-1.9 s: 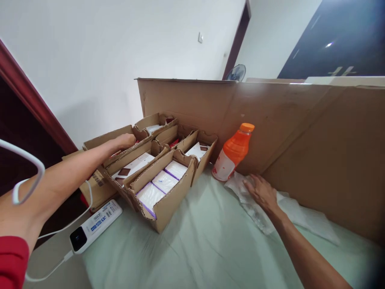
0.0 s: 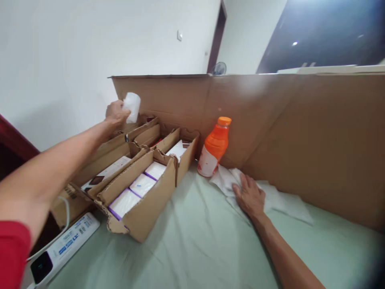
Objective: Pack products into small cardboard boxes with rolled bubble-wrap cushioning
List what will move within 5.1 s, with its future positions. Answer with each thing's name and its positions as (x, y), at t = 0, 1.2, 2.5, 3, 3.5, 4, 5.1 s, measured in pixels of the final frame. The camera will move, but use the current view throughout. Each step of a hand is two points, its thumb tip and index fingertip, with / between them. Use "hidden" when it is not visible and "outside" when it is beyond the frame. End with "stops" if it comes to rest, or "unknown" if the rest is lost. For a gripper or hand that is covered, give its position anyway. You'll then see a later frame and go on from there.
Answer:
cardboard box of purple tissue packs: (138, 195) (138, 195) (168, 244) (199, 258) (262, 257) (263, 255) (272, 270)
pile of white packing sheets: (256, 193) (244, 192) (254, 187) stops
wide bubble-wrap sheet: hidden hidden hidden hidden hidden (294, 192) outside
right hand: (233, 181)/(238, 173) (267, 199)/(260, 192) (234, 288)/(222, 267) outside outside (307, 195)/(294, 189) outside

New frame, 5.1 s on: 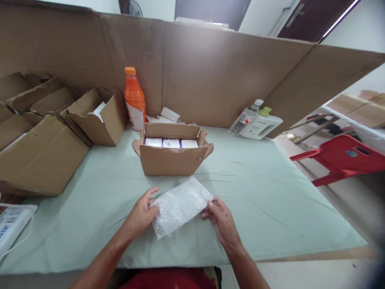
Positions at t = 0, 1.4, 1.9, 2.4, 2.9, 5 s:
wide bubble-wrap sheet: (182, 206) (173, 212) (182, 131) (174, 138) (178, 141) hidden
left hand: (159, 205)/(160, 189) (148, 210)/(143, 190) (147, 124)/(154, 113) (151, 137)/(155, 138) (161, 146)/(163, 147) (153, 178)/(152, 165)
right hand: (209, 199)/(206, 198) (193, 198)/(194, 182) (207, 133)/(206, 129) (196, 141)/(193, 143) (194, 144)/(195, 145) unknown

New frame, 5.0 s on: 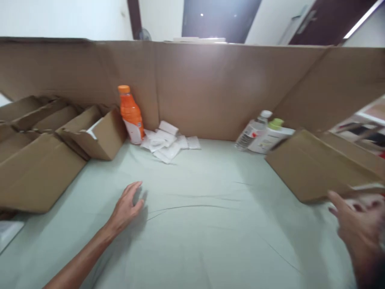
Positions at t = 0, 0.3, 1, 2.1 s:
cardboard box with white carton: (96, 133) (96, 133) (95, 133) (109, 184)
left hand: (140, 198)/(141, 183) (124, 191)/(127, 178) (95, 176)/(93, 171) unknown

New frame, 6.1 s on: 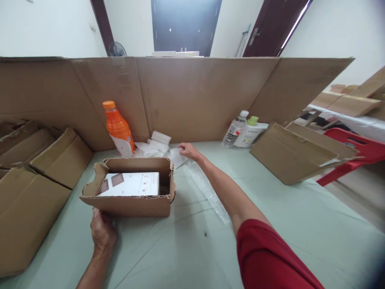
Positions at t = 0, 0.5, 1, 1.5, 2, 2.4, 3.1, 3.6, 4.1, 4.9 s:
long bubble-wrap strip: (208, 191) (208, 191) (208, 191) (210, 195) (211, 205) (212, 196) (212, 196) (217, 200) (219, 200) (220, 203)
short bubble-wrap strip: (178, 157) (189, 219) (184, 226) (188, 235) (189, 243) (190, 260) (219, 222) (222, 223) (220, 218) (221, 219)
right hand: (181, 152)/(178, 149) (201, 241)/(195, 240) (192, 265)/(185, 253) (202, 183)/(197, 174) (221, 214)/(218, 210) (189, 216)/(188, 213) (209, 191)/(204, 185) (247, 232)/(237, 229) (249, 245)/(243, 240) (244, 238)/(234, 236)

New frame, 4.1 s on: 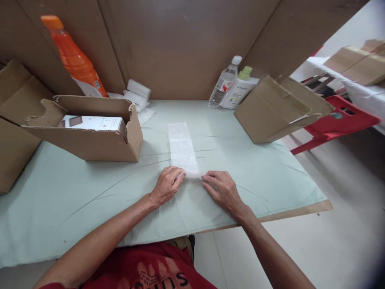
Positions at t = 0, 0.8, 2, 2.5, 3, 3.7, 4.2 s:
long bubble-wrap strip: (180, 141) (183, 145) (178, 160) (178, 165) (174, 181) (156, 189) (150, 195)
short bubble-wrap strip: (185, 161) (187, 163) (180, 175) (179, 178) (176, 188) (160, 190) (154, 196)
left hand: (183, 173)/(185, 176) (179, 186)/(190, 171) (170, 192)/(179, 181) (170, 184)/(175, 173) (163, 186)/(168, 174) (158, 195)/(162, 185) (148, 205)/(156, 199)
right hand: (205, 180)/(202, 178) (203, 177)/(195, 176) (190, 187)/(182, 184) (184, 195)/(179, 188) (182, 190)/(178, 185) (168, 199)/(169, 180) (157, 193)/(155, 180)

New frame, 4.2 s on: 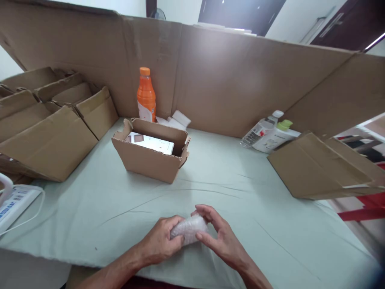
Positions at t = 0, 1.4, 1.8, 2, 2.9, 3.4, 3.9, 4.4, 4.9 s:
cardboard box with white carton: (152, 151) (152, 151) (152, 151) (152, 151) (188, 187) (229, 197) (297, 166) (297, 166) hidden
long bubble-wrap strip: (189, 230) (177, 151) (178, 154) (178, 154) (178, 154) (178, 154) hidden hidden hidden
short bubble-wrap strip: (189, 230) (177, 151) (178, 154) (178, 154) (178, 154) (178, 154) hidden hidden hidden
left hand: (181, 238)/(189, 234) (157, 186)/(163, 182) (138, 182)/(142, 178) (118, 163)/(109, 150) (158, 193)/(150, 180) (191, 194)/(182, 174) (187, 206)/(186, 195) (183, 209)/(187, 201) (136, 174)/(142, 167)
right hand: (195, 229)/(192, 212) (178, 152)/(180, 156) (192, 148)/(191, 148) (190, 174)/(191, 162) (212, 239)/(238, 193) (242, 229)/(281, 212) (291, 183)/(335, 185) (248, 205)/(246, 201) (151, 238)/(144, 221)

